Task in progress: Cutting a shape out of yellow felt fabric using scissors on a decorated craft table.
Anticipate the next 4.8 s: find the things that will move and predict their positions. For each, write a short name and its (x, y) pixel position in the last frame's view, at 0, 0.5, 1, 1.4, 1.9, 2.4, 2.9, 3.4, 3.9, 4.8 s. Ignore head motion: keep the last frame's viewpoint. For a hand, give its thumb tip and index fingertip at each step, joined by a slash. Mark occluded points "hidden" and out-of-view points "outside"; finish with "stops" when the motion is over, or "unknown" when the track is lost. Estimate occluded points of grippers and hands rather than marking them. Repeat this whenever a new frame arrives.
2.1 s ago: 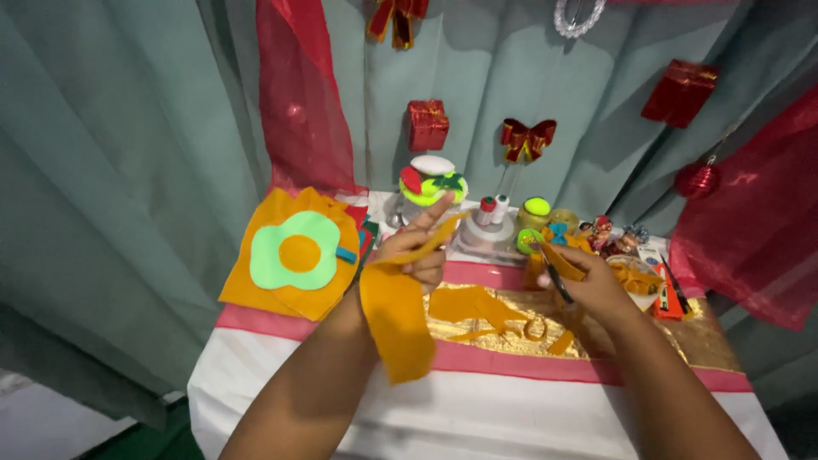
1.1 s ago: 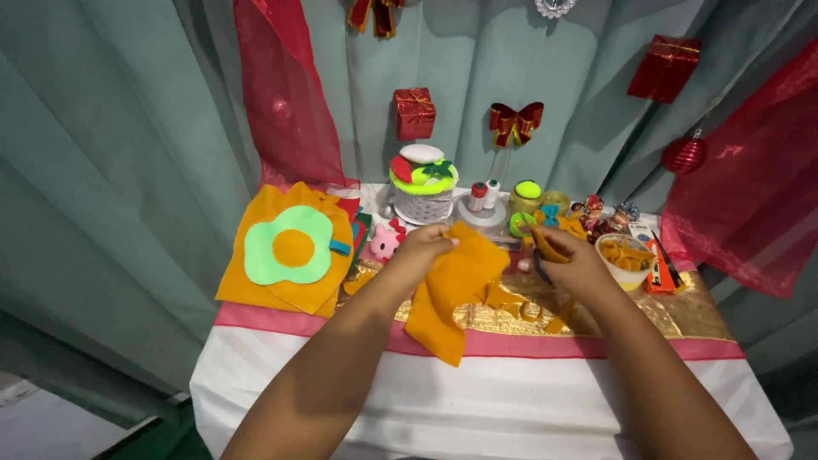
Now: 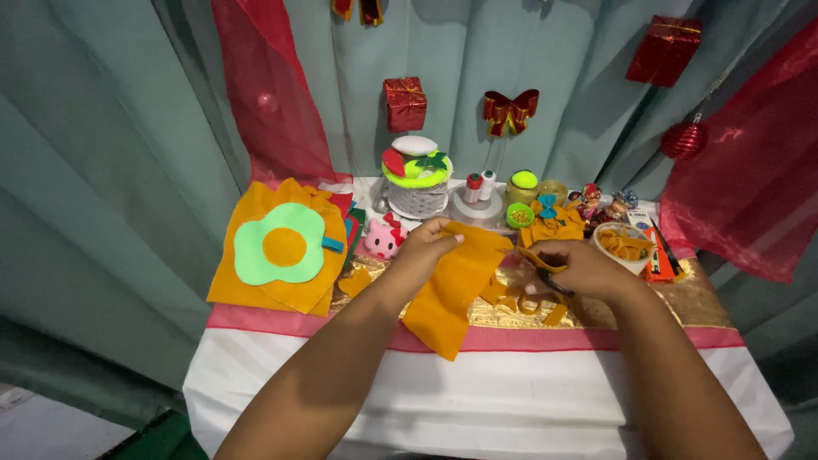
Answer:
left hand: (458, 239)/(459, 228) (465, 246)/(465, 228) (470, 260)/(466, 240) (474, 253)/(472, 251) (470, 248)/(471, 249) (466, 247)/(466, 245) (467, 242)/(463, 236) (465, 229)/(456, 263) (465, 226)/(460, 247) (452, 225)/(455, 248)
right hand: (525, 295)/(521, 264) (523, 297)/(518, 270) (516, 296)/(512, 266) (506, 298)/(506, 266) (509, 296)/(510, 268) (515, 290)/(514, 270) (509, 292)/(515, 272) (516, 287)/(516, 265) (523, 285)/(517, 259) (514, 287)/(516, 262)

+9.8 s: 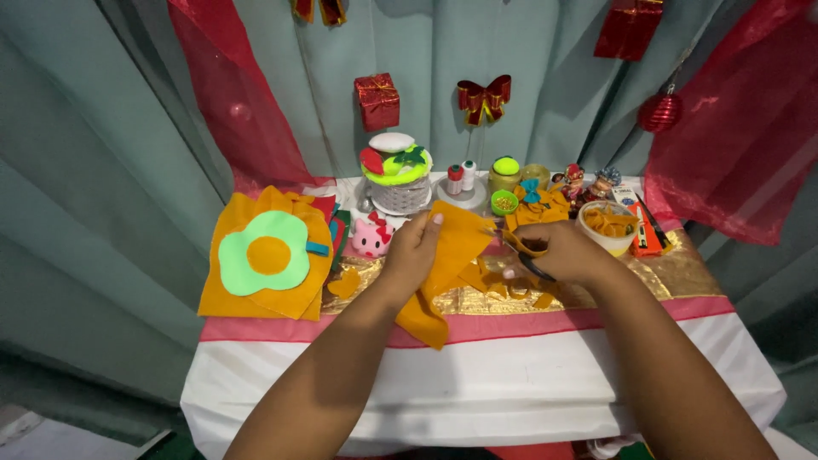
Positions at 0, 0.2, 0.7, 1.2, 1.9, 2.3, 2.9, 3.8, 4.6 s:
large yellow felt piece: (446, 264) (448, 265) (447, 263) (446, 263) (445, 268) (450, 268) (451, 268) (456, 270) (461, 276)
left hand: (437, 215)/(441, 237) (438, 217)/(444, 239) (438, 216)/(439, 240) (438, 216)/(440, 240) (435, 217)/(440, 238) (440, 220)/(445, 245) (443, 220)/(447, 248) (450, 223)/(451, 252) (459, 229)/(452, 261)

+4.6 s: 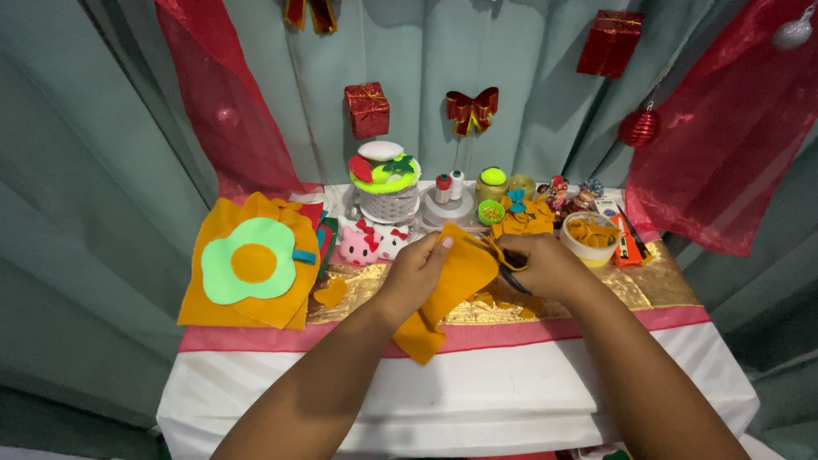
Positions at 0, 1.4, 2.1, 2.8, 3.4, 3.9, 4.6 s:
large yellow felt piece: (449, 285) (450, 285) (451, 291) (449, 291) (447, 294) (450, 297) (444, 309)
black-handled scissors: (500, 263) (520, 267) (500, 271) (492, 268) (492, 267) (500, 268) (534, 323)
small yellow felt scrap: (506, 261) (518, 257) (505, 263) (497, 261) (497, 261) (500, 255) (542, 309)
left hand: (447, 239)/(439, 270) (449, 247)/(451, 264) (454, 246)/(454, 272) (453, 245)/(447, 276) (454, 248)/(448, 277) (456, 253)/(449, 281) (459, 263)/(438, 284)
right hand: (495, 275)/(492, 252) (497, 287)/(501, 272) (471, 292)/(481, 278) (464, 282)/(480, 272) (468, 282)/(479, 271) (477, 282)/(485, 268) (546, 325)/(541, 302)

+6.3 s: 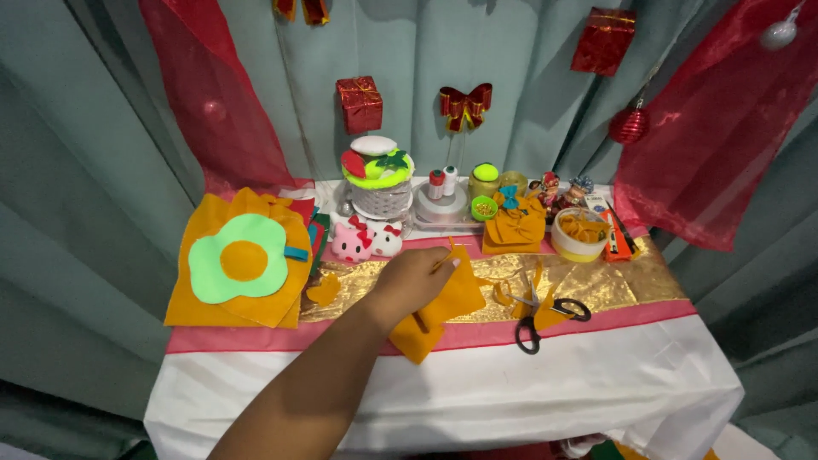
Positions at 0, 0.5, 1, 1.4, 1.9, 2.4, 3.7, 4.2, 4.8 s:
large yellow felt piece: (441, 304) (442, 306) (446, 298) (469, 253) (470, 219) (452, 267) (413, 217) (394, 199) (426, 232)
small yellow felt scrap: (548, 313) (548, 313) (548, 313) (548, 313) (548, 313) (548, 313) (547, 306) (568, 244) hidden
left hand: (451, 265)/(436, 284) (450, 263)/(439, 284) (461, 252)/(443, 272) (446, 259)/(449, 255) (390, 212)/(395, 209) (409, 213)/(413, 204) (402, 222)/(409, 183) (391, 225)/(399, 185) (410, 240)/(436, 214)

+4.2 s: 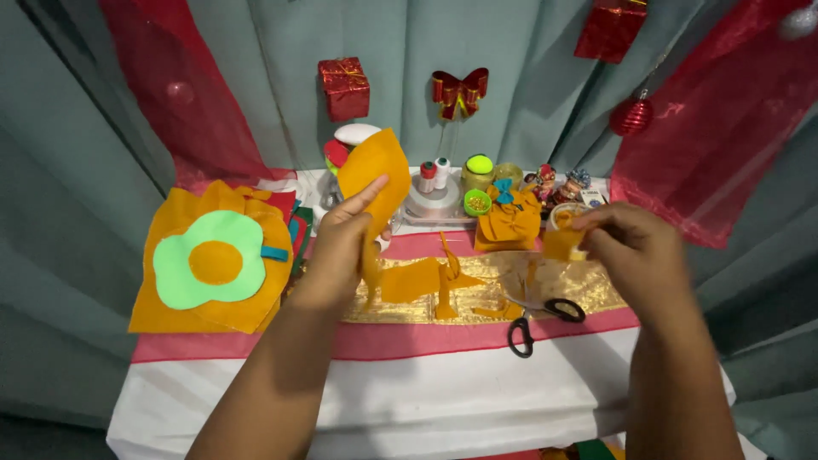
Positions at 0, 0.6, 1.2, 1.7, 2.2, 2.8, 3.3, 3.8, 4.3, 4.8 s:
large yellow felt piece: (377, 192) (412, 228) (409, 223) (417, 220) (427, 216) (466, 267) (458, 263) (464, 286) (439, 226) (431, 235)
black-handled scissors: (533, 316) (526, 313) (545, 325) (524, 316) (527, 313) (539, 314) (534, 312) (520, 315) (507, 325) (498, 340)
left hand: (373, 221)/(383, 177) (394, 237)/(422, 209) (406, 232)/(413, 205) (416, 247)/(418, 196) (426, 256)/(415, 176) (441, 253)/(446, 209) (407, 216)/(409, 187) (458, 276)/(467, 244) (434, 243)/(411, 182) (417, 249)/(422, 184)
right hand: (586, 237)/(570, 228) (532, 326)/(543, 316) (548, 348)/(545, 323) (524, 330)/(527, 295) (493, 332)/(505, 290) (499, 331)/(523, 294) (498, 326)/(520, 290) (488, 330)/(506, 295) (478, 336)/(490, 306) (470, 351)/(480, 338)

